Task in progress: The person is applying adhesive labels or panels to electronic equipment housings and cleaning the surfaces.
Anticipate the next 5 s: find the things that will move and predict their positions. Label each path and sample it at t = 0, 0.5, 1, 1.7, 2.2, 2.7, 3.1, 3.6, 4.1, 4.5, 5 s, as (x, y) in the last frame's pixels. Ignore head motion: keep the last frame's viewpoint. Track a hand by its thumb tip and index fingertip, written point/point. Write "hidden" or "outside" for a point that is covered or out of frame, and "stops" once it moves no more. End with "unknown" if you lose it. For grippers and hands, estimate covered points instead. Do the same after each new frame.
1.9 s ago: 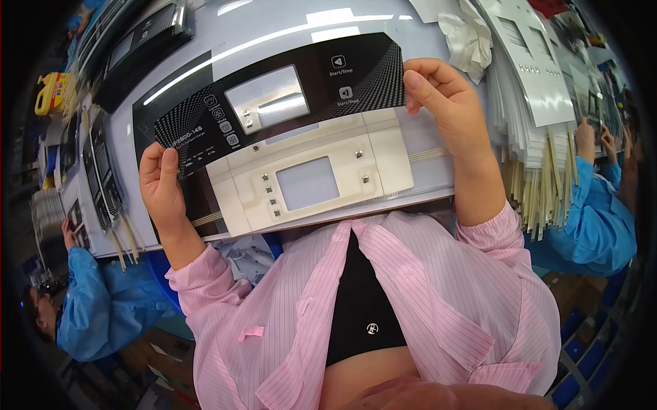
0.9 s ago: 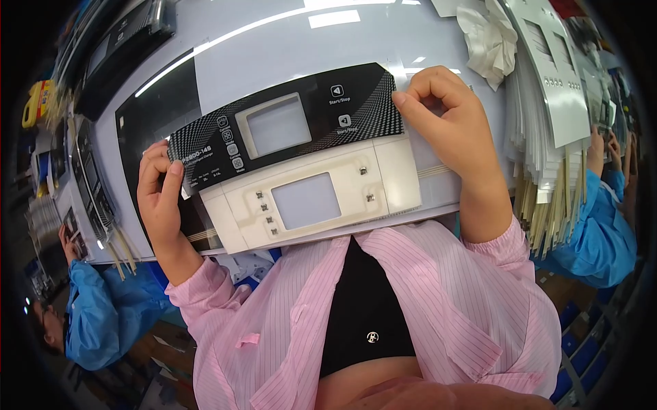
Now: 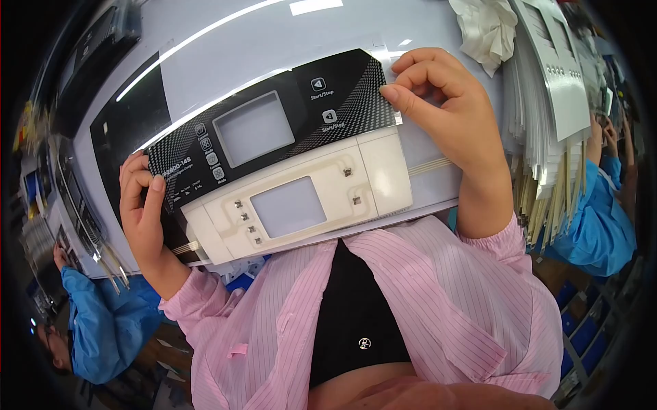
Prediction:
left hand: (157, 182)/(153, 190) (154, 186)/(152, 195) (155, 186)/(154, 193) (172, 182)/(164, 185) (175, 179)/(165, 183) (175, 179)/(164, 185) (174, 180)/(162, 188) (167, 176)/(157, 169) (103, 160)/(96, 134) (119, 29)/(98, 14) outside
right hand: (388, 95)/(399, 91) (385, 96)/(397, 91) (386, 98)/(397, 92) (407, 87)/(414, 87) (410, 83)/(417, 82) (406, 85)/(414, 84) (404, 87)/(411, 85) (402, 83)/(398, 64) (397, 92)/(392, 71) (392, 104)/(389, 83) (384, 116)/(379, 101)

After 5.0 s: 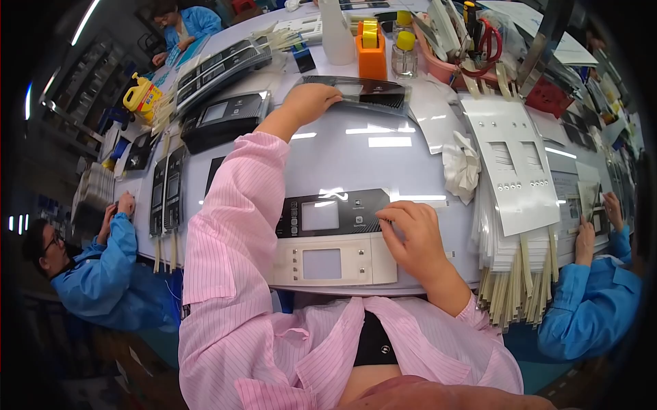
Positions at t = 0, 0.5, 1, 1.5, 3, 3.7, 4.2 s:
black printed panel overlay: (356, 92) (324, 176) (338, 176) (345, 198) (329, 255) (328, 253) (326, 263)
left hand: (338, 100)/(338, 93) (296, 140)/(305, 128) (303, 237)/(293, 218) (273, 237)/(275, 225) (237, 259)/(233, 245) (243, 254)/(243, 260) (247, 265)/(250, 259)
right hand: (388, 224)/(385, 215) (409, 223)/(395, 200) (344, 224)/(326, 209) (330, 250)/(321, 235) (428, 242)/(434, 217) (414, 249)/(416, 246) (405, 264)/(409, 260)

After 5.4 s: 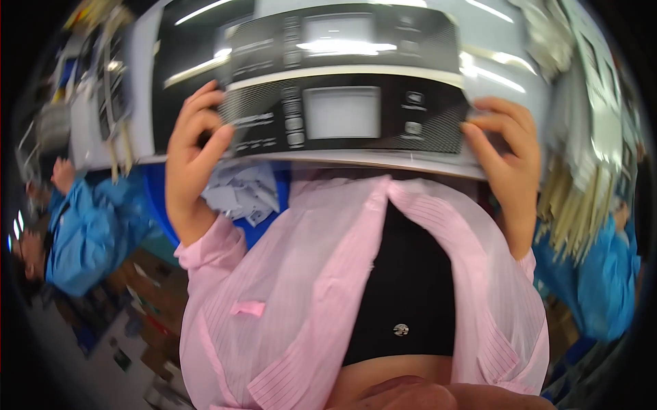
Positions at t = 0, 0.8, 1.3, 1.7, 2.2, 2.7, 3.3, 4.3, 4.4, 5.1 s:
black printed panel overlay: (345, 113) (355, 106) (354, 107) (355, 108) (351, 95) stops
crumpled white cloth: (549, 43) (549, 43) (549, 43) (549, 43) (549, 43) (549, 43) (362, 16) (463, 10) (451, 12) (248, 84)
left hand: (227, 131)/(220, 136) (236, 129)/(226, 133) (238, 130)/(227, 135) (240, 131)/(228, 137) (236, 125)/(208, 110) (244, 119)/(222, 80) (241, 93)/(221, 52) stops
right hand: (472, 130)/(477, 124) (482, 125)/(487, 121) (481, 126)/(485, 121) (480, 127)/(486, 121) (476, 100)/(488, 86) (550, 26)/(574, 26) outside (458, 4)/(472, 3) (447, 6)/(463, 2) (250, 70)/(255, 47)

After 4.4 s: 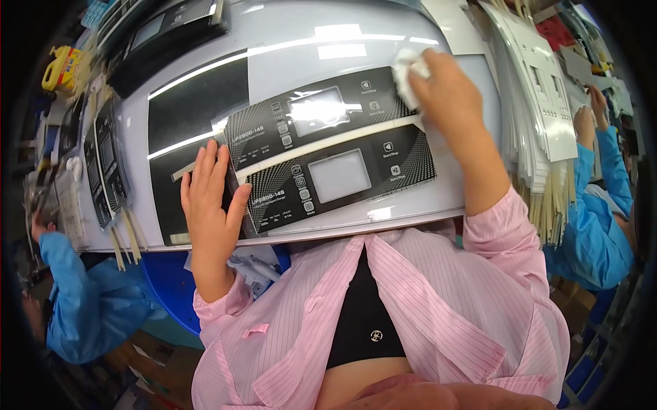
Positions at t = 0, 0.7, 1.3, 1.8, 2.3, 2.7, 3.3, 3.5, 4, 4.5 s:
crumpled white cloth: (409, 77) (242, 177) (240, 125) (219, 84) (293, 217) (239, 194) (309, 262) (310, 197) (423, 115) (387, 188)
left hand: (246, 184)/(224, 147) (247, 187)/(222, 150) (251, 186)/(216, 145) (251, 184)/(203, 141) (248, 180)/(222, 147) (226, 177)/(222, 147) (230, 173)/(224, 145) (229, 177)/(221, 147) (254, 180)/(225, 144) (256, 178)/(230, 142)
right hand: (407, 78)/(418, 68) (254, 165)/(255, 142) (244, 126)/(245, 105) (221, 98)/(224, 80) (298, 211)/(299, 191) (244, 199)/(245, 179) (309, 273)/(302, 261) (308, 202)/(314, 185) (405, 112)/(419, 113) (405, 171)/(421, 163)

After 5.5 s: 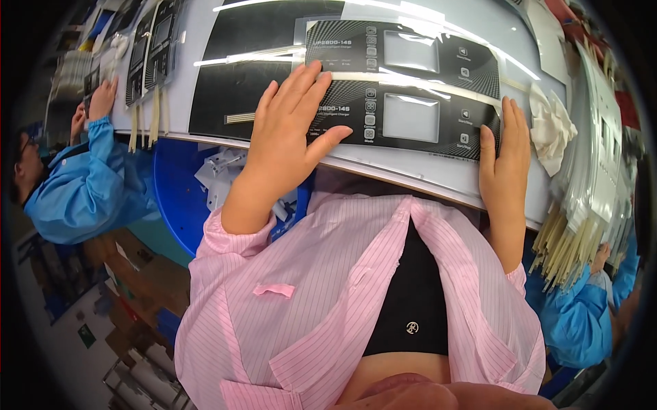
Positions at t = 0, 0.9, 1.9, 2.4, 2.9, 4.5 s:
black printed panel overlay: (407, 50) (387, 63) hidden hidden hidden hidden
black printed panel overlay: (406, 118) (391, 129) outside stops
white membrane circuit sheet with ribbon tails: (407, 81) (389, 94) outside stops
left hand: (340, 128)/(328, 75) (325, 167)/(338, 124) (246, 68)/(262, 61) unknown
right hand: (488, 128)/(507, 99) (495, 168)/(517, 143) (450, 192)/(467, 175) (451, 190)/(464, 180) (453, 189)/(457, 179) unknown

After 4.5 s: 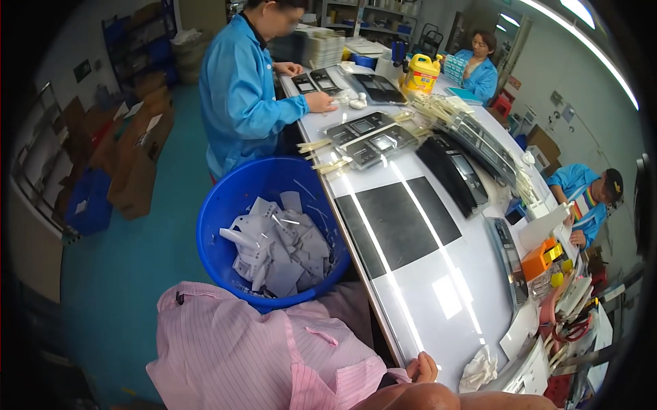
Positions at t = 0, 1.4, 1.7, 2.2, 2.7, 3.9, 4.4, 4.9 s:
white membrane circuit sheet with ribbon tails: (529, 377) (529, 377) (510, 402) (579, 284) (422, 277) (457, 331) stops
glossy white release paper: (519, 330) (519, 330) (519, 330) (519, 330) (519, 330) (518, 336) (554, 290) (424, 315)

